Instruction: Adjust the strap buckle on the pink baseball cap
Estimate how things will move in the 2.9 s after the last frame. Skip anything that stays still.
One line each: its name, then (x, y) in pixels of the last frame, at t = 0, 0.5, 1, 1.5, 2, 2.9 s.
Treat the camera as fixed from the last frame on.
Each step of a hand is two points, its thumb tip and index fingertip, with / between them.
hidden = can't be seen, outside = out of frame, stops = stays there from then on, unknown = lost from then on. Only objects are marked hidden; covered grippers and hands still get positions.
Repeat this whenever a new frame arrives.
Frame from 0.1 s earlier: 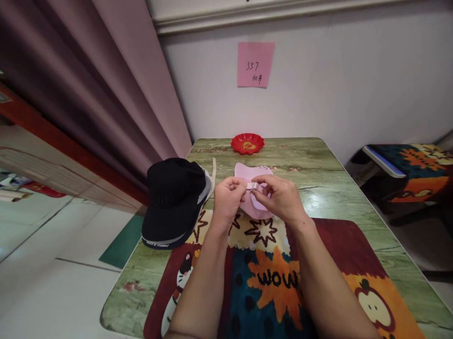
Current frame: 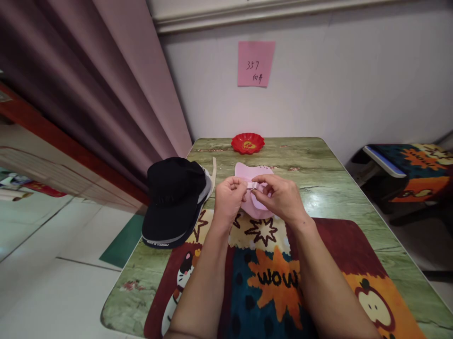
left hand: (248, 183)/(244, 186) (247, 182)/(247, 175) (248, 184)/(249, 186) stops
right hand: (257, 190)/(253, 183) (256, 189)/(251, 182) (258, 189)/(258, 193) (255, 192)/(253, 182) (253, 189)/(251, 182) (254, 189)/(249, 185)

